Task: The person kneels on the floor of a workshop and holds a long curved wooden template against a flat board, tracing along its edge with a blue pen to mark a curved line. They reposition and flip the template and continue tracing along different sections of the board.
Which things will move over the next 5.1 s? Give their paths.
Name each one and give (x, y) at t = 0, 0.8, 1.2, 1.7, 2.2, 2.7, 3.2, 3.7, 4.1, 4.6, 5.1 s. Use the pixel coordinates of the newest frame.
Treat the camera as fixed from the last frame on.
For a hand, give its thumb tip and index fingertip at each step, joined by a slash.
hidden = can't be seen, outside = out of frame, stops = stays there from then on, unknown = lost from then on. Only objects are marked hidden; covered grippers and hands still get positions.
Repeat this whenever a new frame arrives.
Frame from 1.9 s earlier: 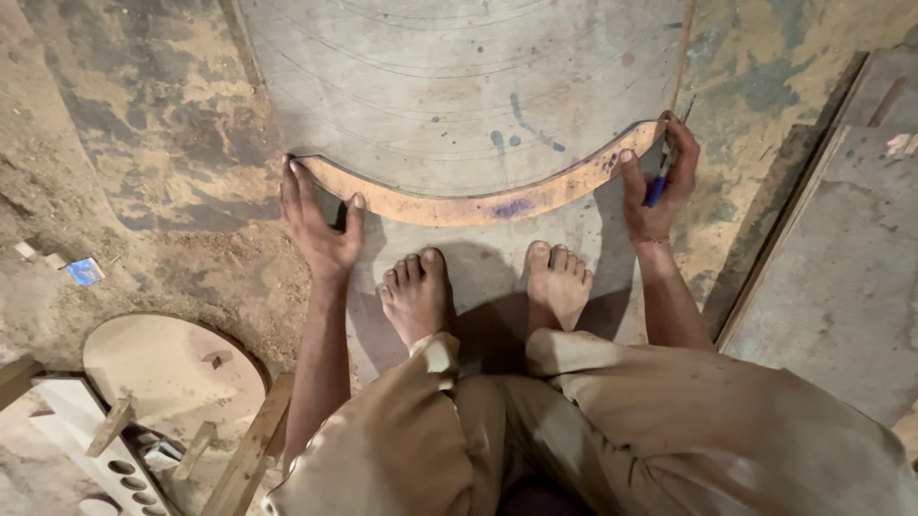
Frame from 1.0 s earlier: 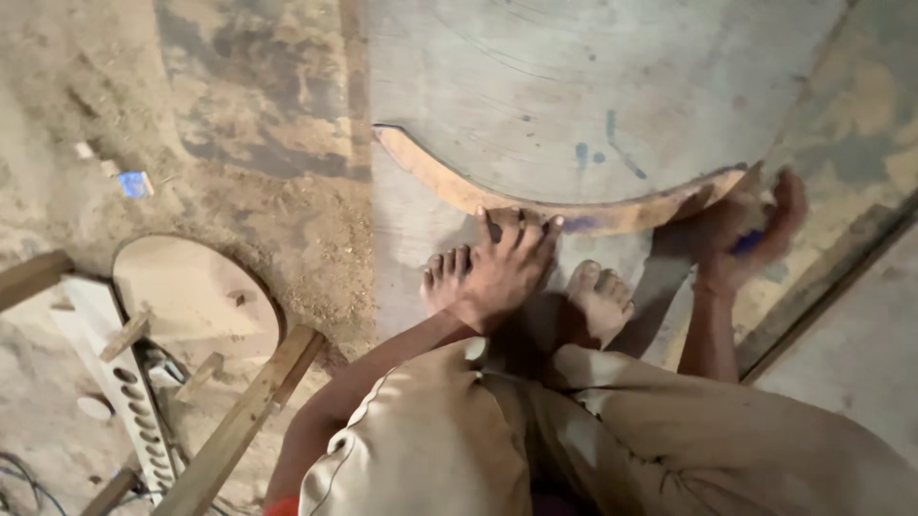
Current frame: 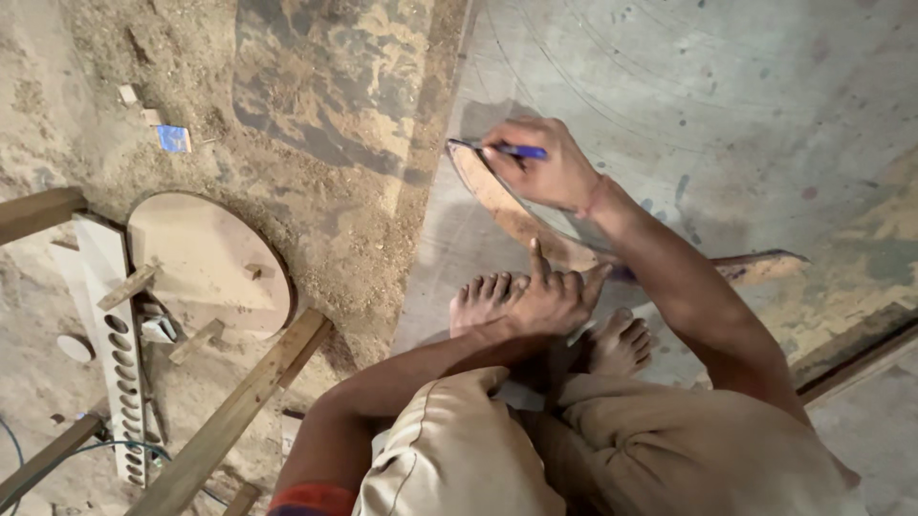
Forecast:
curved wooden template: (591, 261) (572, 258) (579, 261) (592, 265) (605, 264) (599, 251) (602, 253) (587, 251) (598, 265) (594, 265) (601, 275)
blue pen: (505, 149) (765, 263) (854, 244) (710, 333) (689, 320) (513, 287) (446, 206) (611, 327) (805, 334) (804, 326) (789, 367)
left hand: (582, 291)/(603, 260) (573, 305)/(592, 263) (566, 309)/(588, 263) (562, 291)/(599, 263) (596, 259)/(636, 267) (654, 275)/(619, 234) (639, 264)/(631, 243) (630, 272)/(621, 257) (613, 268)/(646, 270) (611, 251)/(645, 272) (581, 261)/(656, 263)
right hand: (486, 152)/(487, 145) (737, 271)/(738, 267) (815, 258)/(816, 247) (702, 313)/(710, 295) (677, 309)/(690, 292) (512, 278)/(508, 264) (450, 201)/(448, 170) (600, 319)/(602, 307) (784, 304)/(788, 300) (800, 300)/(800, 290) (800, 334)/(810, 318)

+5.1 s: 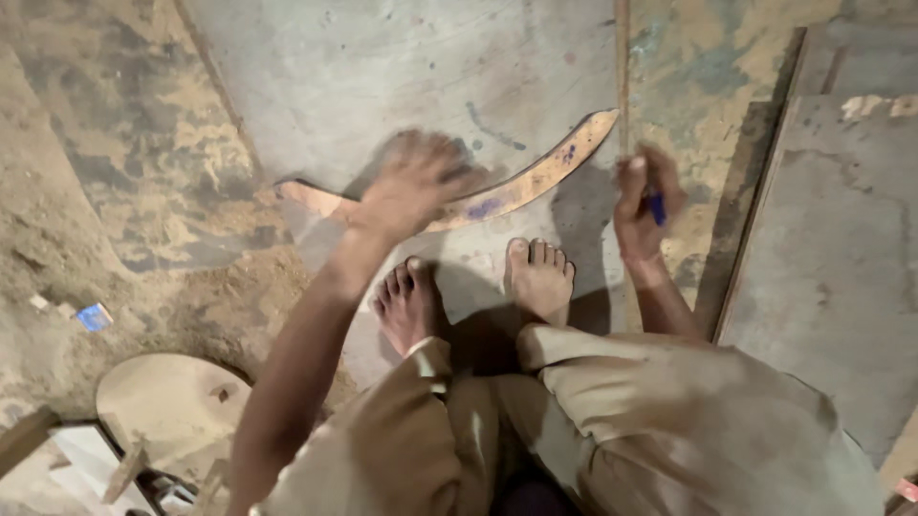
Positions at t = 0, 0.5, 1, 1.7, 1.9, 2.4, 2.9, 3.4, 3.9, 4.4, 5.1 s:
curved wooden template: (459, 212) (454, 213) (456, 242) (467, 239) (465, 239) (466, 240) (467, 240) (467, 239) (465, 239) (454, 243) (454, 244)
blue pen: (653, 193) (619, 154) (621, 183) (617, 184) (617, 180) (618, 183) (624, 178) (616, 182) (620, 184) (620, 185) (612, 189)
left hand: (439, 212)/(491, 175) (329, 208)/(268, 184) (351, 243)/(280, 214) (351, 244)/(288, 215) (356, 239)/(289, 213) (352, 245)/(291, 218) (355, 249)/(288, 220) (363, 241)/(294, 216) (365, 242)/(300, 212) (364, 249)/(297, 218) (357, 247)/(293, 219)
right hand: (638, 161)/(641, 144) (595, 135)/(618, 107) (598, 171)/(622, 146) (597, 170)/(619, 147) (596, 169)/(617, 145) (598, 168)/(619, 146) (601, 167)/(625, 142) (595, 170)/(615, 143) (601, 168)/(618, 147) (602, 171)/(620, 148) (581, 176)/(616, 147)

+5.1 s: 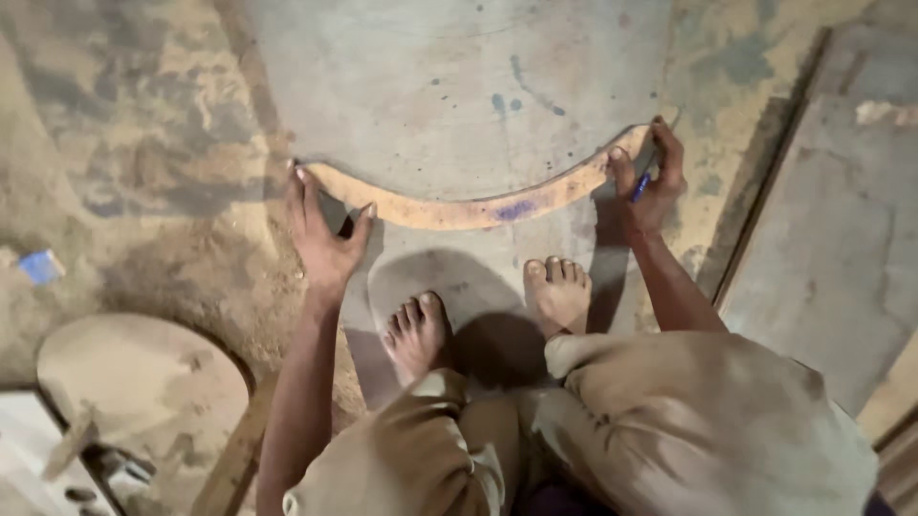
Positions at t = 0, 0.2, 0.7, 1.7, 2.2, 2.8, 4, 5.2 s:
curved wooden template: (480, 214) (489, 210) (492, 209) (495, 210) (497, 212) (479, 216) (490, 209) (509, 199)
blue pen: (650, 169) (648, 174) (650, 164) (330, 123) (446, 182) (629, 127) (587, 221) (337, 220)
left hand: (371, 209)/(304, 170) (369, 202)/(300, 170) (515, 253)/(497, 205) (523, 254)/(508, 213) (519, 257)/(503, 226) (512, 267)/(494, 214) (491, 219)/(486, 202) (528, 194)/(525, 181)
right hand: (619, 153)/(659, 125) (621, 150)/(661, 124) (619, 151)/(655, 123) (310, 145)/(304, 140) (425, 191)/(419, 185) (617, 139)/(613, 141) (571, 219)/(565, 192) (327, 213)/(337, 217)

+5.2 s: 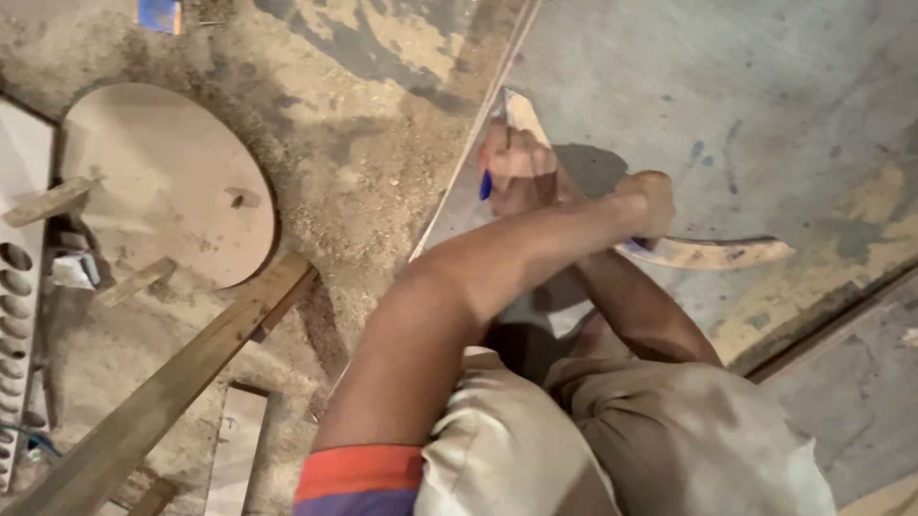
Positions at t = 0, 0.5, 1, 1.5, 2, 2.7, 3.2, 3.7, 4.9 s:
curved wooden template: (614, 238) (602, 236) (607, 238) (599, 236) (614, 243) (609, 256) (595, 269) stops
blue pen: (489, 165) (608, 309) (773, 319) (782, 312) (721, 340) (762, 305) (752, 319) (745, 319) (744, 314)
left hand: (636, 244)/(637, 232) (630, 256)/(605, 229) (629, 250)/(617, 228) (606, 235)/(615, 235) (609, 222)/(643, 240) (510, 168)/(477, 102) (498, 197)/(459, 135) (506, 198)/(475, 135) (502, 197)/(469, 136)
right hand: (486, 153)/(490, 162) (601, 303)/(600, 288) (761, 293)/(763, 284) (790, 285)/(786, 276) (733, 309)/(737, 295) (750, 281)/(786, 274) (742, 297)/(771, 289) (735, 293)/(763, 284) (724, 286)/(765, 283)

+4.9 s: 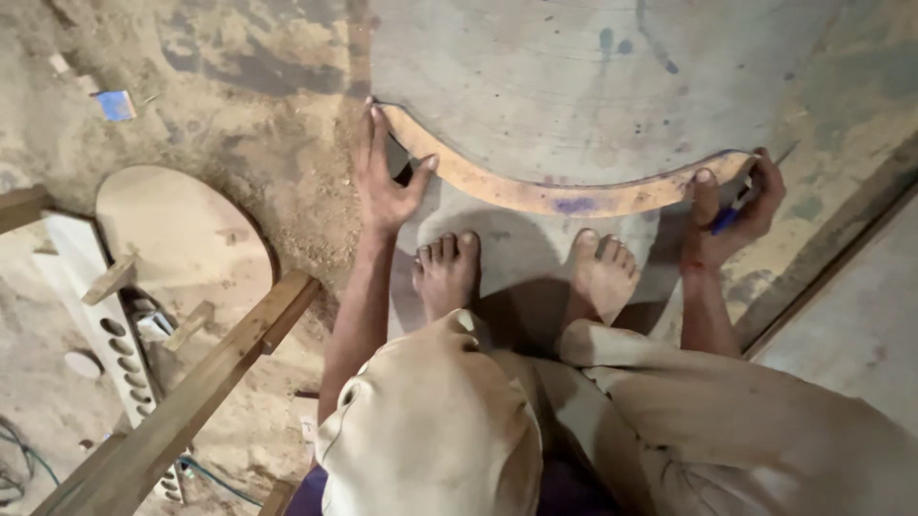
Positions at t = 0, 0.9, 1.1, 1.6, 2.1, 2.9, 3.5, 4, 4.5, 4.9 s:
blue pen: (742, 201) (749, 206) (731, 222) (425, 75) (498, 144) (782, 136) (828, 228) (536, 272) (400, 168) (398, 175)
left hand: (431, 157)/(374, 109) (554, 257)/(553, 206) (550, 255)/(553, 206) (553, 250)/(557, 206) (549, 262)/(552, 221) (543, 267)/(550, 211) (529, 252)/(547, 209) (529, 201)/(559, 202) (567, 199)/(560, 182) (566, 200)/(559, 184)
right hand: (706, 175)/(760, 156) (715, 177)/(766, 162) (730, 172)/(741, 139) (398, 92)/(399, 86) (466, 151)/(467, 144) (741, 154)/(742, 145) (765, 211)/(762, 205) (517, 265)/(505, 251) (411, 184)/(391, 143) (405, 176)/(393, 140)

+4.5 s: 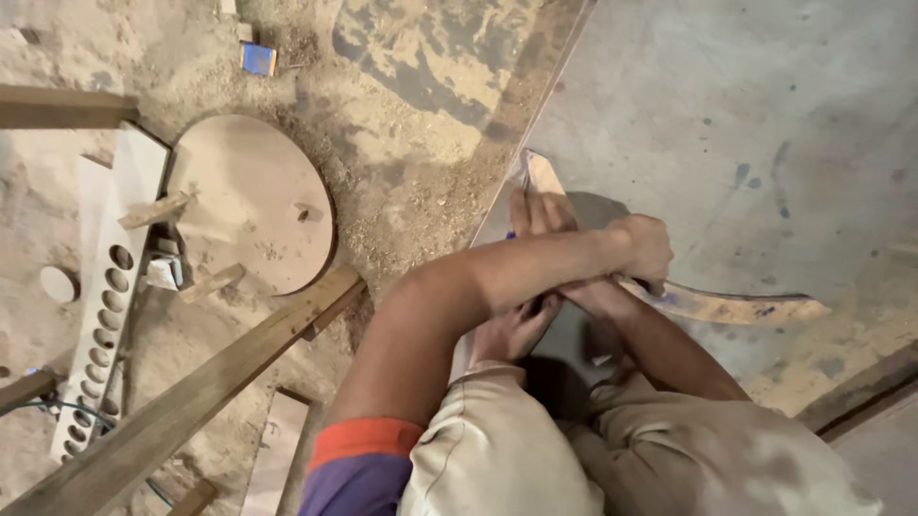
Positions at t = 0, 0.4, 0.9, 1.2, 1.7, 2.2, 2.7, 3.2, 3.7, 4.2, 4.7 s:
curved wooden template: (638, 287) (629, 287) (623, 289) (625, 284) (604, 276) (612, 284) (634, 289) stops
blue pen: (516, 215) (508, 220) (619, 354) (740, 372) (835, 370) (704, 372) (706, 395) (623, 469) (645, 461) (801, 352) (798, 347)
left hand: (649, 295)/(642, 277) (648, 295)/(641, 279) (628, 293)/(629, 295) (628, 295)/(624, 287) (594, 257)/(596, 259) (596, 262)/(613, 276) (601, 282)/(643, 303) (598, 321)/(599, 315) (557, 363)/(564, 354) (558, 345)/(583, 333) (540, 203)/(517, 149)
right hand: (519, 232)/(519, 191) (513, 223)/(517, 189) (618, 349)/(619, 323) (724, 349)/(729, 342) (828, 339)/(836, 338) (691, 359)/(705, 363) (687, 377)/(681, 363) (590, 464)/(585, 443) (619, 468)/(613, 450) (790, 328)/(848, 330) (781, 319)/(833, 316)

